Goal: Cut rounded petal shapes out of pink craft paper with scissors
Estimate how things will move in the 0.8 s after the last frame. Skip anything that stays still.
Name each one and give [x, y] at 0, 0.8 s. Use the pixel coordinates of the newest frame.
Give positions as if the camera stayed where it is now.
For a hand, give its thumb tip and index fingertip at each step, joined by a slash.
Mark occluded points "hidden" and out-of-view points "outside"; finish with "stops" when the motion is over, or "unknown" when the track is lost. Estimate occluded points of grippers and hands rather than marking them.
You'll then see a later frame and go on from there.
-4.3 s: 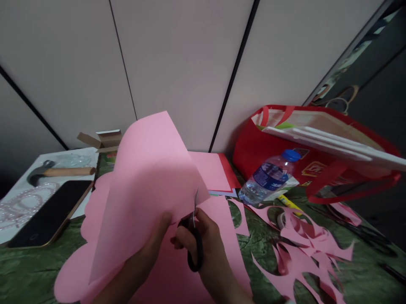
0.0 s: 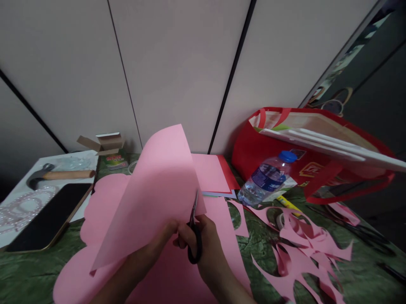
left hand: [178, 217]/[182, 250] [174, 215]/[174, 231]
right hand: [178, 220]/[183, 223] [177, 228]/[186, 201]

